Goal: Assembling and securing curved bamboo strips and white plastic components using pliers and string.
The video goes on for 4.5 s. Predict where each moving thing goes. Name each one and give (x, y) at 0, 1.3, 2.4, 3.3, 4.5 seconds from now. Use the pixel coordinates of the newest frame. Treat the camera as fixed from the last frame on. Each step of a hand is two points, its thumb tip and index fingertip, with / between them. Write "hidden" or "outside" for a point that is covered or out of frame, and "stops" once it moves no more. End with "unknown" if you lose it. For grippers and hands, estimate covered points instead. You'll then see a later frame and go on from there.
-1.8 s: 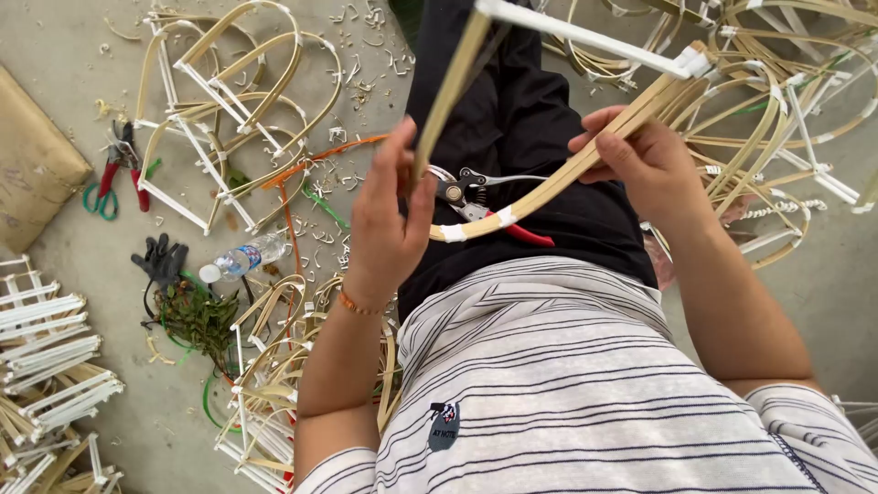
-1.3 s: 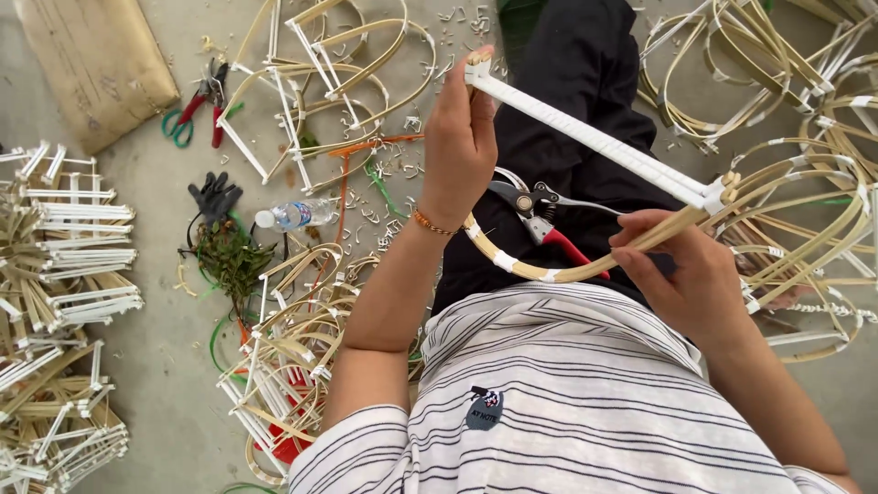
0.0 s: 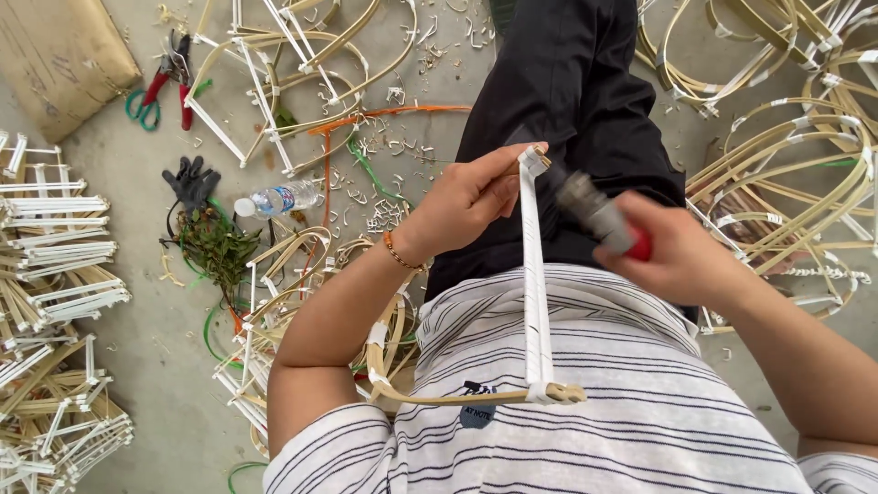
red-handled pruning shears: (598, 213) (624, 211) (624, 232) (600, 183) (547, 217)
curved bamboo frame with white crossbar: (480, 302) (481, 296) (504, 290) (497, 250) outside
left hand: (520, 179)/(544, 144) (521, 173)/(545, 136) (562, 196)/(578, 188) (566, 171)/(580, 157) (535, 144)/(540, 137)
right hand: (602, 249)/(611, 230) (623, 234)/(633, 222) (621, 288)/(620, 208) (602, 219)/(605, 197) (804, 183)/(868, 180)

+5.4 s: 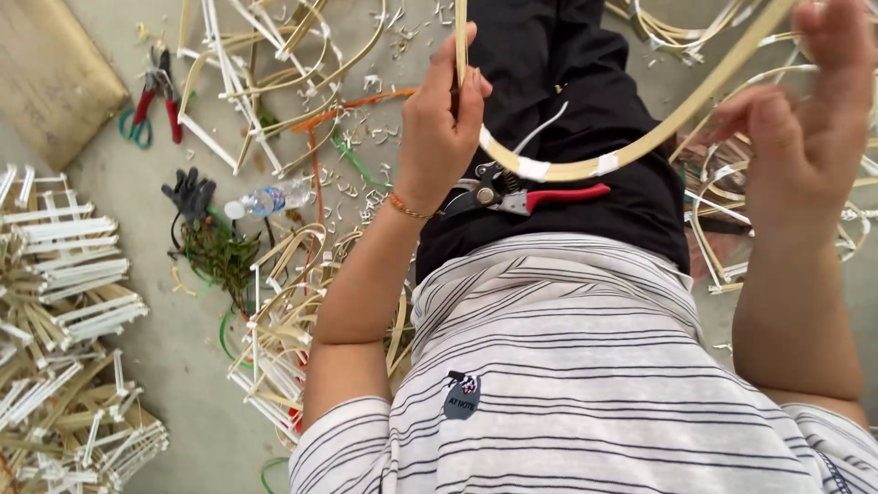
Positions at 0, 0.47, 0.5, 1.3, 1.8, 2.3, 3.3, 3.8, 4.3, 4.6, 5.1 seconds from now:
curved bamboo frame with white crossbar: (604, 82) (597, 105) (596, 103) (557, 94) (634, 130) outside hidden hidden hidden hidden hidden
curved bamboo frame with white crossbar: hidden hidden hidden hidden hidden hidden (589, 82) (579, 82) (526, 108) (474, 130) (675, 133)
left hand: (478, 76)/(474, 30) (445, 90)/(444, 52) (445, 90)/(445, 52) (418, 39)/(424, 42) (563, 197)/(552, 110) (239, 77)/(216, 58) (469, 84)/(497, 110) (475, 123)/(479, 108) (478, 119)/(494, 117) (485, 116)/(495, 116) (489, 159)/(476, 114)
right hand: (768, 94)/outside (650, 212)/(627, 191) (645, 220)/(624, 195) (610, 187)/(610, 169) (636, 142)/(611, 138) (807, 164)/(850, 148) (661, 102)/(639, 87) (649, 123)/(699, 45) (560, 222)/(592, 158) (523, 244)/(535, 194) (689, 112)/(737, 54)

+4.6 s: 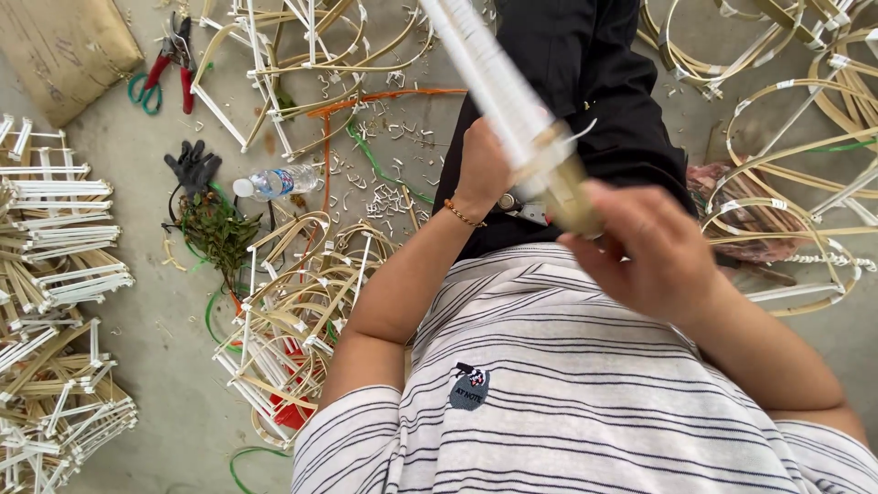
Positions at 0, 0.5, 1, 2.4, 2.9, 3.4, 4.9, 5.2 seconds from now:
curved bamboo frame with white crossbar: (528, 123) (739, 151) (731, 121) (516, 114) (502, 144) (461, 139) (485, 174) (487, 172)
left hand: (535, 113)/(542, 114) (550, 152)/(550, 104) (545, 195)/(550, 155) outside outside/(425, 9) outside/(441, 0) (576, 181)/(573, 171) (579, 181)/(573, 174)
right hand: (567, 242)/(595, 192) (745, 134)/(803, 82) (744, 125)/(742, 94) (714, 124)/(714, 99) (693, 127)/(684, 110) (582, 360)/(566, 336) (597, 170)/(593, 192) (594, 174)/(586, 186)

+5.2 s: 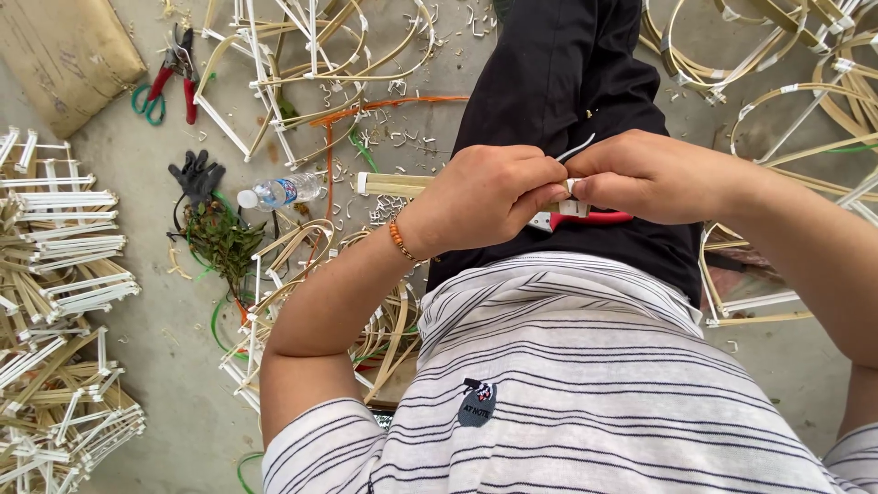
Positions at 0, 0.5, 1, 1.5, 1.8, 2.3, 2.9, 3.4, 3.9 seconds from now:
red-handled pruning shears: (556, 217) (556, 217) (556, 217) (626, 182) (666, 199) (668, 203) (646, 202) (617, 186) (709, 95)
curved bamboo frame with white crossbar: (473, 189) (469, 143) (399, 165) (447, 267) (490, 277) (506, 280) (505, 285) (492, 254) (514, 124)
left hand: (562, 195)/(557, 188) (530, 127)/(529, 80) (384, 9)/outside (511, 134)/(536, 95) (555, 152)/(581, 132) (569, 164)/(588, 150) (565, 175)/(578, 171) (553, 159)/(564, 164) (472, 37)/outside
right hand: (577, 187)/(571, 199) (602, 166)/(598, 159) (568, 222)/(551, 150) (623, 247)/(621, 214) (641, 269)/(634, 217) (637, 270)/(635, 192) (623, 261)/(621, 196) (604, 229)/(603, 199) (640, 142)/(643, 114)

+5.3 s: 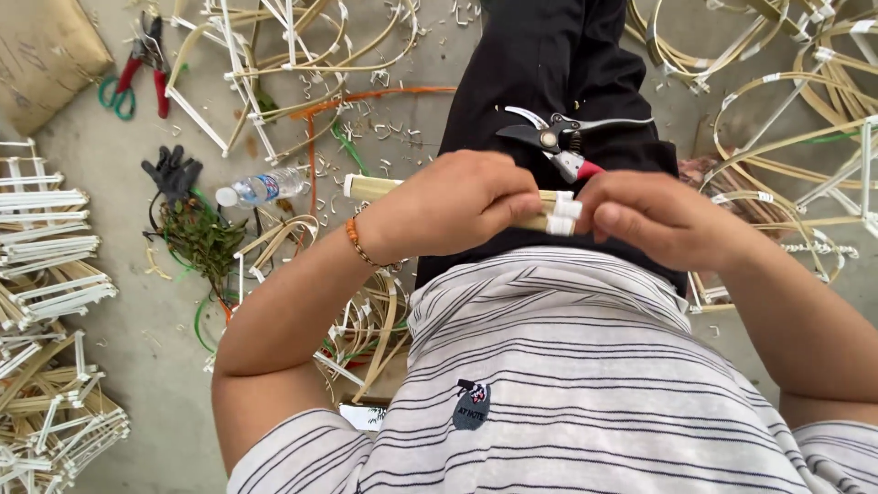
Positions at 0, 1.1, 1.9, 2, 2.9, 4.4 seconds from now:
red-handled pruning shears: (568, 148) (568, 148) (617, 185) (620, 190) (628, 135) (550, 178)
curved bamboo frame with white crossbar: (466, 199) (458, 151) (474, 258) (485, 268) (486, 200) outside
left hand: (536, 209)/(530, 205) (512, 121)/(520, 63) (533, 132)/(555, 121) (540, 143)/(562, 129) (503, 93)/(522, 81) (409, 123)/(413, 118)
right hand: (601, 205)/(582, 214) (574, 199)/(598, 114) (615, 258)/(597, 206) (617, 267)/(606, 198) (611, 200)/(618, 158) (670, 192)/(680, 182)

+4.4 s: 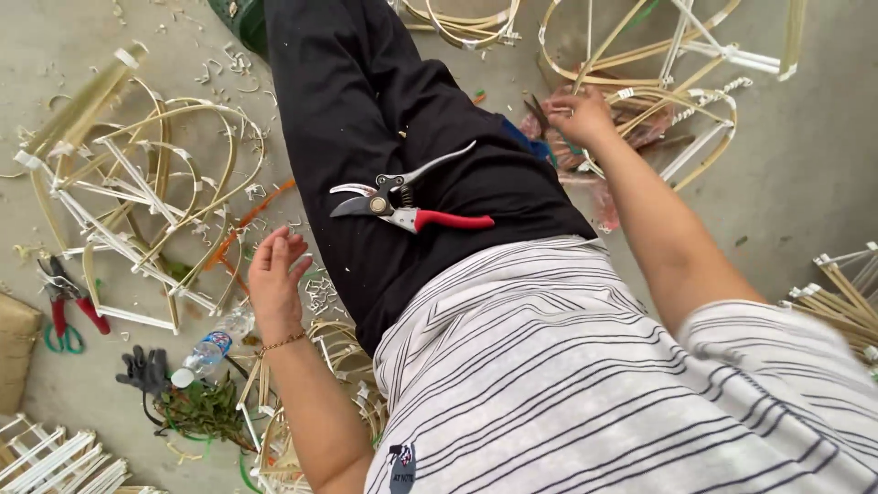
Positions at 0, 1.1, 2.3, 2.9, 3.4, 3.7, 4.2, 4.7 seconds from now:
curved bamboo frame with white crossbar: hidden (589, 56) (374, 165) (352, 131) (175, 130) (142, 176) (323, 179) (335, 154)
blue cloth: (524, 139) (524, 139) (524, 139) (524, 139) (524, 139) (507, 128) (451, 146) (334, 224)
left hand: (277, 242)/(281, 232) (347, 192)/(368, 177) (324, 178)/(338, 171) (357, 160)/(346, 126) (297, 204)/(301, 180) (317, 223)/(307, 194) (367, 227)/(358, 193) (360, 240)/(354, 199)
right hand: (548, 118)/(552, 102) (659, 83)/(674, 60) (433, 254)/(420, 226) (466, 230)/(463, 189) (547, 163)/(540, 158) (512, 147)/(525, 115) (474, 114)/(459, 96) (334, 204)/(316, 161)

